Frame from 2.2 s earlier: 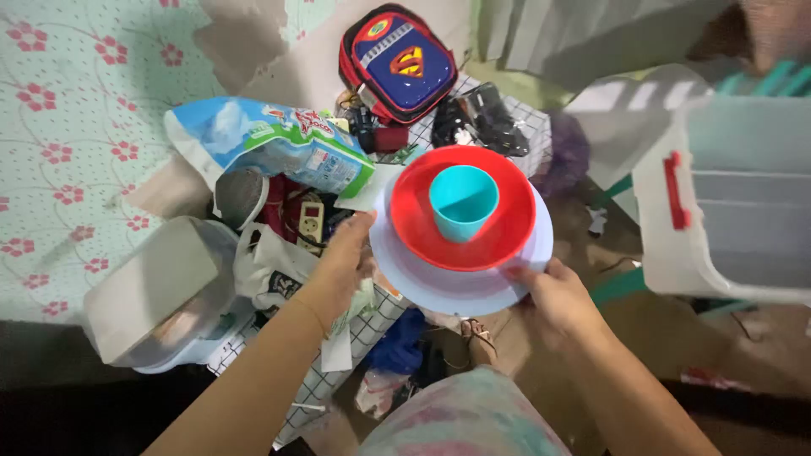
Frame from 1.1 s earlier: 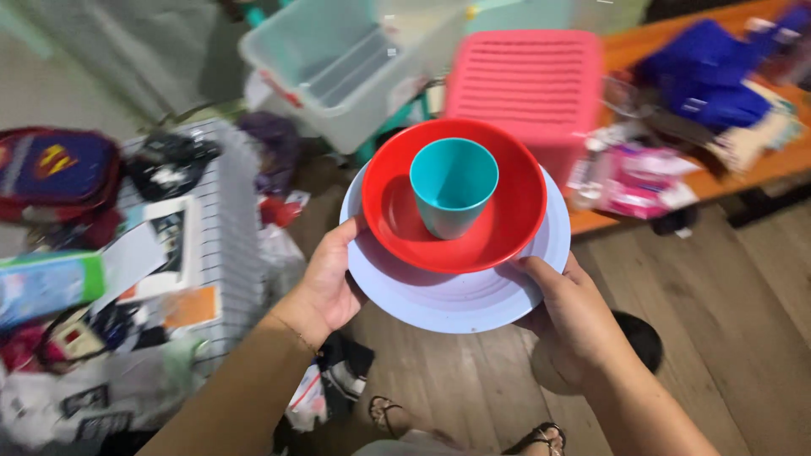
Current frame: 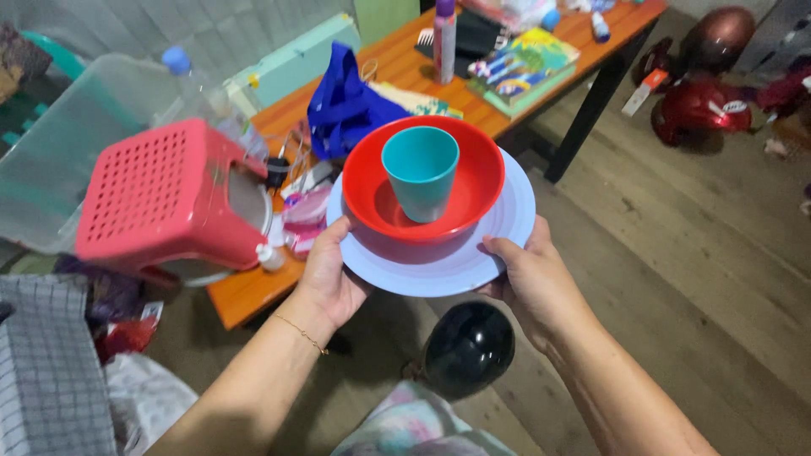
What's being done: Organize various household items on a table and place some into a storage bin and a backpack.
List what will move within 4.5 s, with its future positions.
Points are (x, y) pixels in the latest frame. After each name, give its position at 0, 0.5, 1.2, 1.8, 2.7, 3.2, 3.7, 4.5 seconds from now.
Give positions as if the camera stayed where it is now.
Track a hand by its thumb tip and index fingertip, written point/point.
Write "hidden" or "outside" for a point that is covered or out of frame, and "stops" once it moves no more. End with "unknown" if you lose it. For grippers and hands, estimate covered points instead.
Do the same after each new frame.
stack of lavender plate, red bowl and teal cup: (428, 203) (490, 114) (530, 47) (520, 68) (509, 56) hidden hidden hidden
left hand: (355, 213)/(386, 207) (400, 124)/(423, 130) (434, 90)/(445, 94) (430, 100)/(437, 103) (380, 158)/(385, 156) (223, 319)/(234, 304) outside outside
right hand: (487, 238)/(501, 213) (537, 149)/(547, 134) (563, 72)/(559, 61) (545, 91)/(545, 83) (552, 87)/(536, 103) (370, 198)/(361, 212) (140, 413)/(139, 426) outside

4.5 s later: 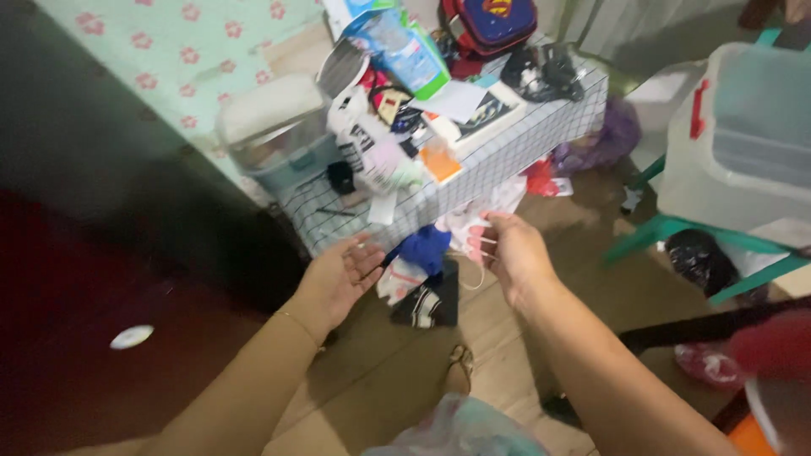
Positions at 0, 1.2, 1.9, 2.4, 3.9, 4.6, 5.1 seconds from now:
white XPAD tablet box: (475, 117) (475, 117) (447, 124) (445, 130) (490, 91) (515, 57) (642, 178)
left hand: (353, 240)/(367, 236) (395, 100)/(403, 106) (401, 132)/(402, 137) (407, 132)/(413, 137) (438, 99)/(438, 110) (443, 31)/(450, 55) (569, 102)/(569, 132)
right hand: (495, 217)/(481, 216) (495, 93)/(490, 101) (483, 120)/(488, 121) (476, 119)/(490, 122) (534, 74)/(534, 92) (565, 83)/(551, 100) (725, 234)/(679, 236)

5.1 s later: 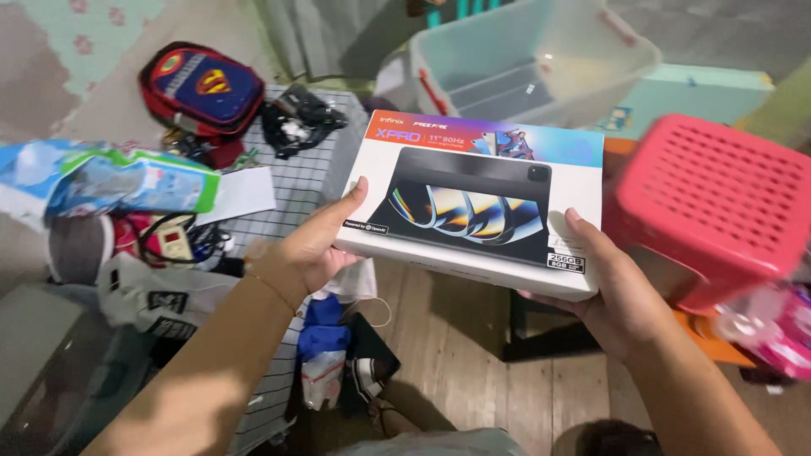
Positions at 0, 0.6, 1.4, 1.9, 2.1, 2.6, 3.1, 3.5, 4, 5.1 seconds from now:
white XPAD tablet box: (473, 199) (598, 221) outside outside outside outside outside outside stops
left hand: (359, 182)/(380, 196) (470, 154)/(509, 186) outside outside outside outside outside outside outside (582, 175)/(593, 162)
right hand: (575, 213)/(540, 226) (780, 291)/(721, 272) outside outside outside outside outside outside outside (656, 140)/(646, 137)

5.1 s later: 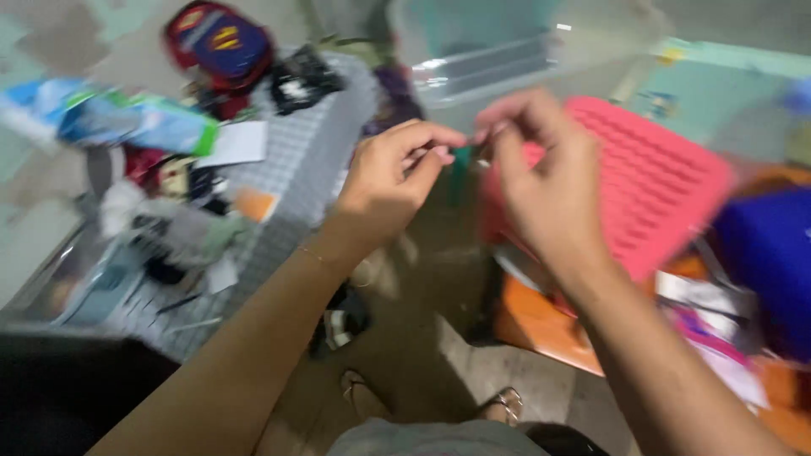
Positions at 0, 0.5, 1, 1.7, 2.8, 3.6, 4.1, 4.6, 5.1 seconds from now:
white bag with black print: (177, 228) (177, 228) (181, 229) (176, 246) (229, 266) (570, 333) outside outside outside
left hand: (442, 151)/(458, 140) (204, 241)/(211, 230) (180, 247)/(172, 237) (157, 262)/(135, 255) (223, 190)/(229, 201) (467, 226)/(475, 214) (622, 245)/(635, 212) (630, 232)/(644, 200) (631, 231)/(651, 200)
right hand: (506, 125)/(494, 120) (231, 218)/(223, 210) (211, 198)/(208, 197) (220, 183)/(216, 186) (272, 245)/(281, 237) (631, 341)/(613, 328) outside outside outside

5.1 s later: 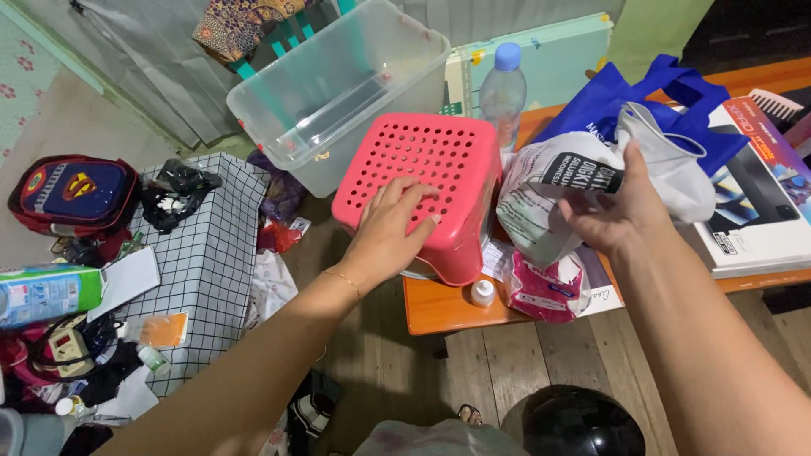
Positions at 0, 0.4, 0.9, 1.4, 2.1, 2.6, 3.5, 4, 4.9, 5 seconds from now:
white bag with black print: (596, 184) (609, 185) (542, 171) stops
tablet in off-white case: outside outside outside outside outside outside outside (154, 306) (588, 224) (621, 218)
left hand: (432, 223)/(433, 192) (419, 227)/(421, 194) (212, 282)/(208, 263) (27, 450)/(33, 441) outside outside outside (78, 327)/(144, 282) (399, 180)/(402, 163) (413, 191)/(414, 163)
right hand: (634, 137)/(586, 157) (602, 176)/(610, 185) (253, 224)/(244, 225) (44, 376)/(43, 380) outside outside (103, 294)/(125, 279) (284, 252)/(297, 248) unknown

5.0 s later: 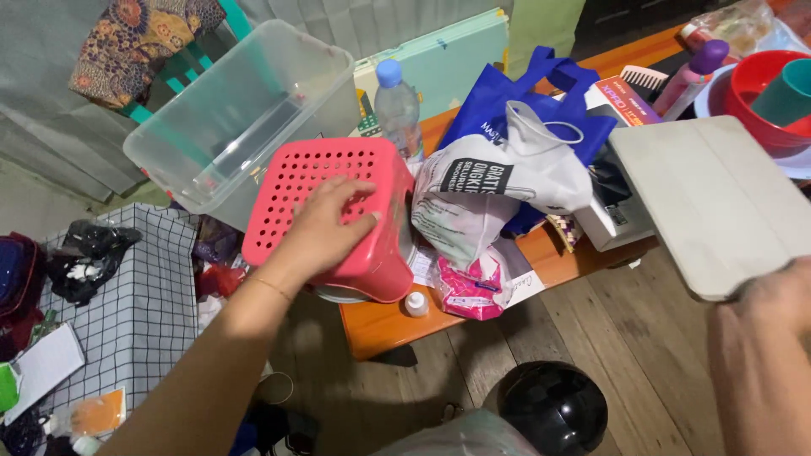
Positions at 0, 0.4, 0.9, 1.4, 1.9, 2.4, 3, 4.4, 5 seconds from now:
tablet in off-white case: (571, 217) (665, 183) (652, 173) (641, 157) (630, 155) (639, 140) hidden hidden hidden
blue and green plastic pouch: (9, 386) (9, 386) (9, 386) (9, 386) (9, 386) (9, 386) (9, 386) outside outside
left hand: (371, 217)/(368, 189) (387, 219)/(376, 177) (388, 220)/(380, 177) (395, 225)/(385, 174) (394, 229)/(385, 175) (389, 230)/(383, 174) (207, 295)/(204, 269) outside outside

